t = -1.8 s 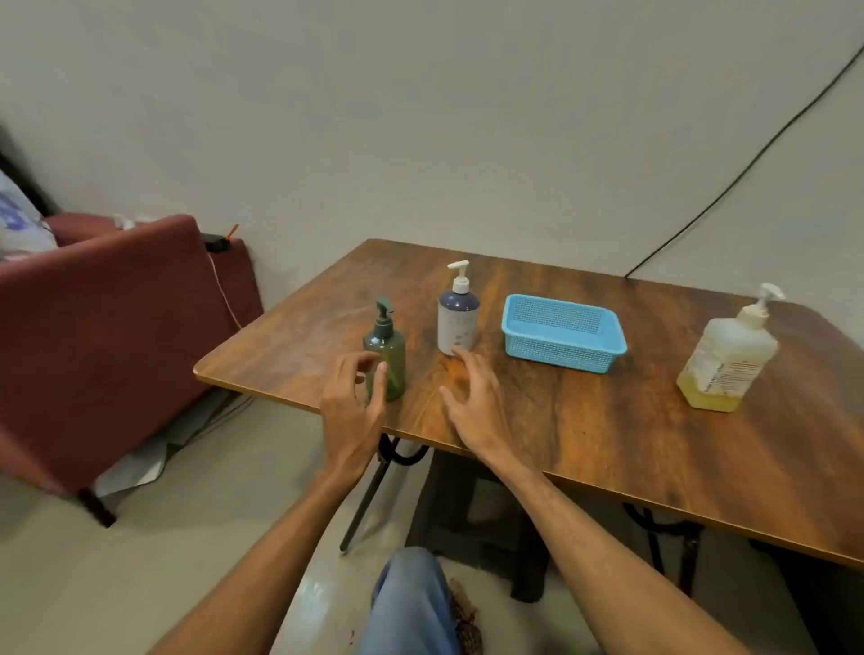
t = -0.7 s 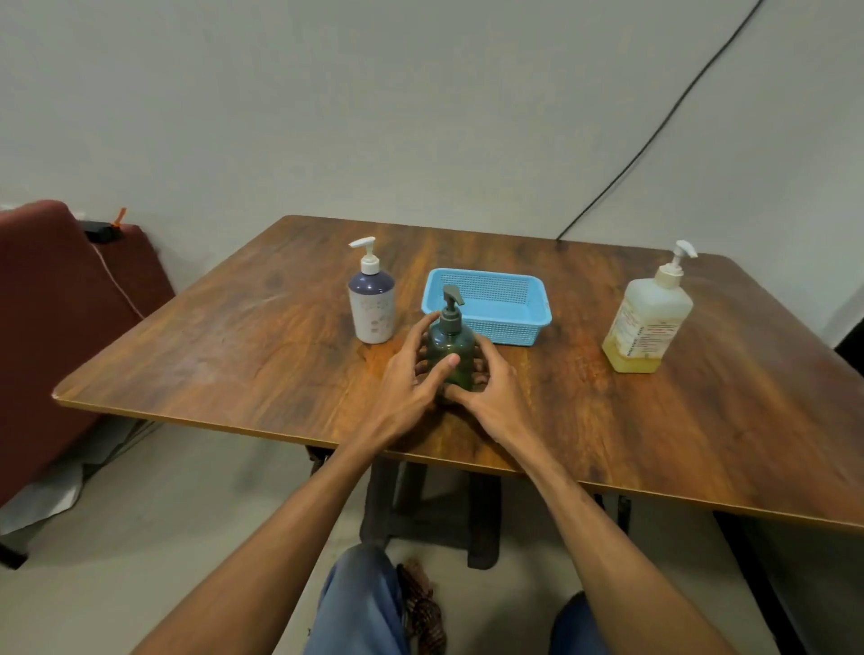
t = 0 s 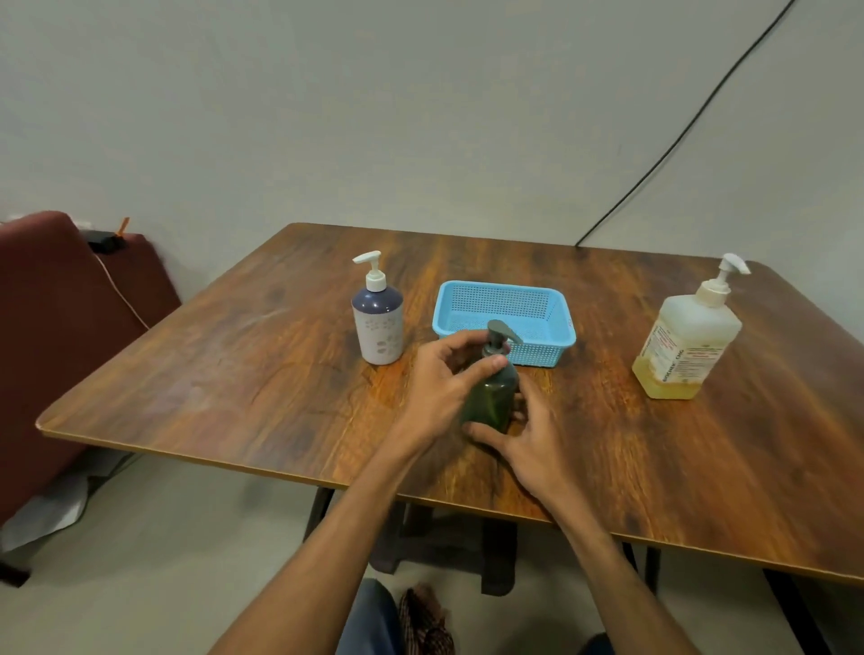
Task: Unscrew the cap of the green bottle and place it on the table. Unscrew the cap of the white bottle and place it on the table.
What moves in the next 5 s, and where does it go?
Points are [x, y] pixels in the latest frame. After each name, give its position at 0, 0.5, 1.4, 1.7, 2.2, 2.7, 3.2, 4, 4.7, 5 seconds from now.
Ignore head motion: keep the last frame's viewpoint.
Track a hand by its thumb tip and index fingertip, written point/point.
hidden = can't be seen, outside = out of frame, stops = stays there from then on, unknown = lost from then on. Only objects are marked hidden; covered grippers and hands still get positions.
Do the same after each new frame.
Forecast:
green pump cap with yellow tube: [498, 340] [496, 342] [494, 341] [498, 343] [495, 332] [463, 286] [388, 294] [398, 402] [377, 404] [368, 406]
left hand: [494, 361]/[490, 339] [488, 364]/[495, 330] [519, 360]/[489, 333] [489, 357]/[492, 329] [510, 348]/[485, 323] [476, 296]/[450, 277] [409, 299]/[375, 281] [413, 409]/[402, 398] [443, 396]/[423, 364] [559, 406]/[550, 372]
right hand: [468, 424]/[498, 364] [467, 424]/[497, 365] [468, 421]/[503, 360] [468, 424]/[498, 365] [463, 424]/[499, 362] [464, 424]/[496, 363] [464, 424]/[499, 365] [463, 425]/[500, 364] [482, 424]/[523, 369] [599, 396]/[620, 373]

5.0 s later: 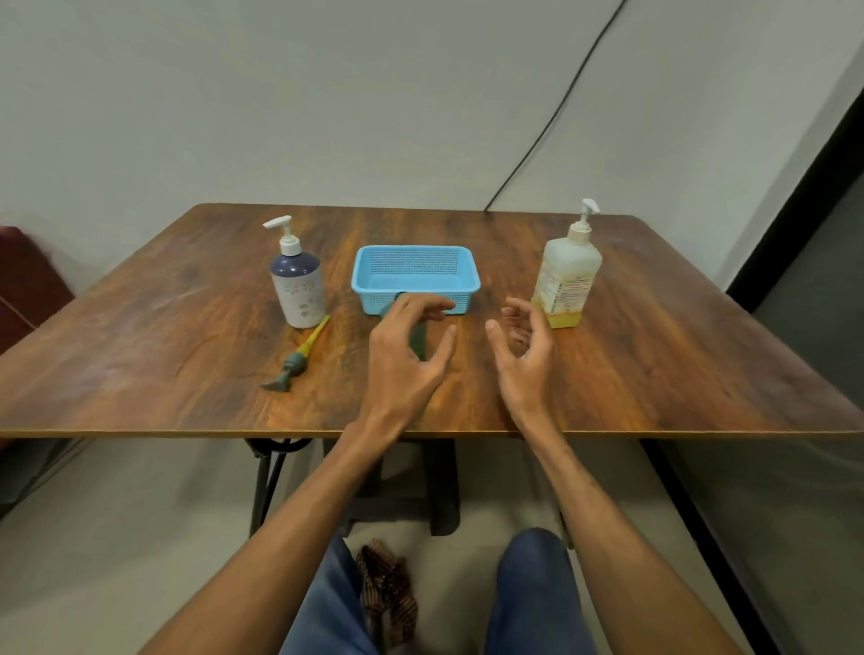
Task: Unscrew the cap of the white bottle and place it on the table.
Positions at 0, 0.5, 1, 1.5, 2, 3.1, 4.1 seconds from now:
white labeled rectangular bottle: [567, 281] [567, 281] [566, 289] [536, 324] [521, 332] stops
white pump cap with tube: [581, 226] [581, 226] [581, 235] [550, 266] [530, 273] [531, 267] [530, 263]
left hand: [455, 327]/[446, 301] [528, 311]/[523, 288] [523, 314]/[518, 290] [507, 349]/[489, 317] [535, 338]/[501, 282] [531, 334]/[503, 282] [528, 334]/[496, 279]
right hand: [492, 321]/[507, 301] [545, 303]/[596, 283] [536, 307]/[577, 289] [502, 346]/[552, 320] [493, 367]/[531, 321] [504, 282]/[531, 263] [518, 276]/[525, 264]

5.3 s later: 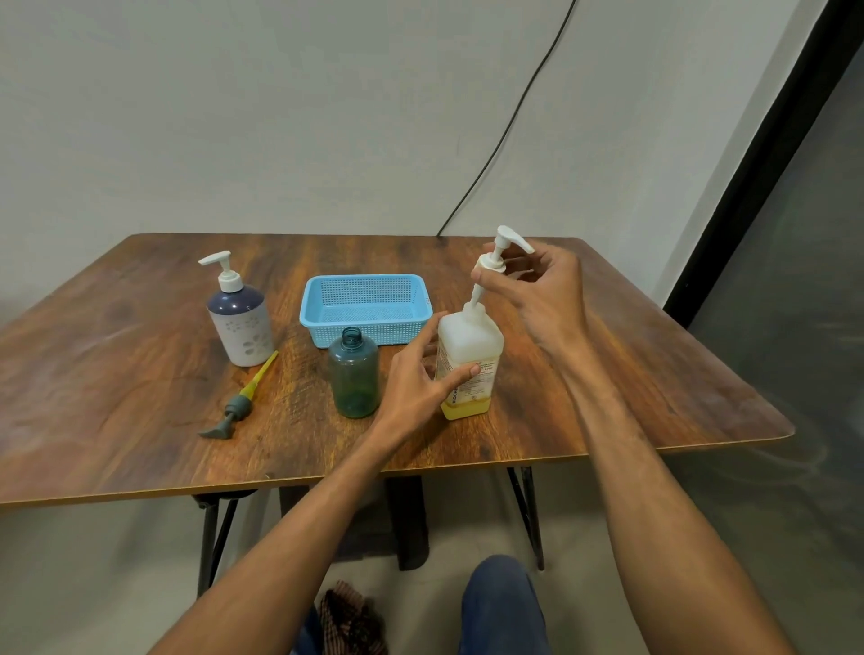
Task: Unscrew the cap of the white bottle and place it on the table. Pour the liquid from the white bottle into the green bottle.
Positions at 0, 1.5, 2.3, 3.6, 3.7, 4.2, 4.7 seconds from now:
green translucent bottle: [354, 375] [354, 375] [354, 375] [358, 359] stops
white labeled rectangular bottle: [468, 363] [468, 364] [468, 361] [421, 333] [419, 333] [421, 329] [424, 327]
white pump cap with tube: [493, 261] [510, 373] [527, 397] [527, 397] [527, 397] hidden hidden
left hand: [477, 363]/[444, 308] [480, 365]/[441, 308] [429, 387]/[413, 351] [382, 377]/[346, 323] stops
right hand: [478, 272]/[490, 253] [503, 379]/[504, 370] [430, 387]/[480, 331] [424, 371]/[433, 301] [426, 372]/[431, 300] [437, 366]/[431, 294] [439, 367]/[432, 294]

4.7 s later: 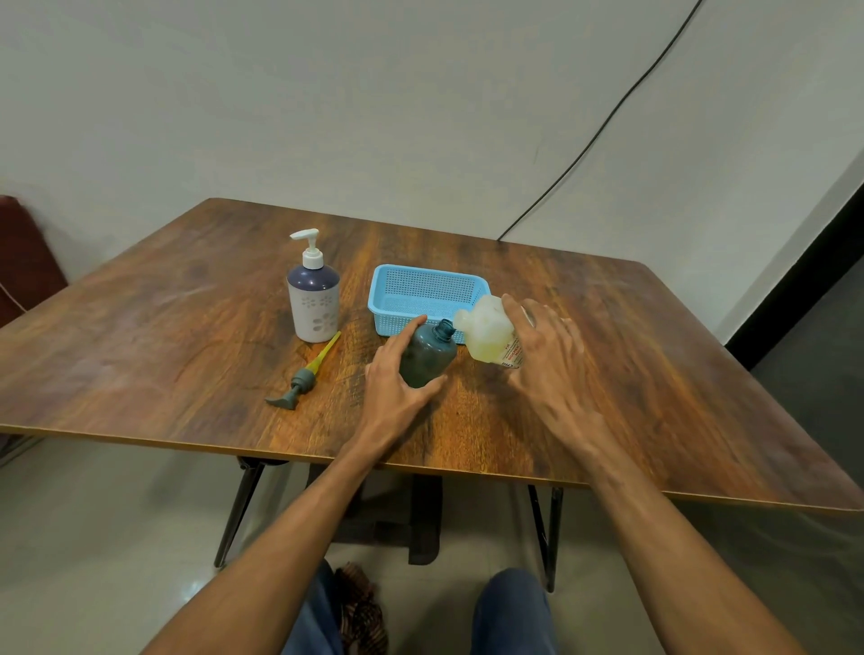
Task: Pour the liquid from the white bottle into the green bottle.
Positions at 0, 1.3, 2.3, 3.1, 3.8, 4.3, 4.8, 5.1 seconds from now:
right hand: [504, 375]/[509, 301] [514, 371]/[512, 295] [517, 371]/[511, 294] stops

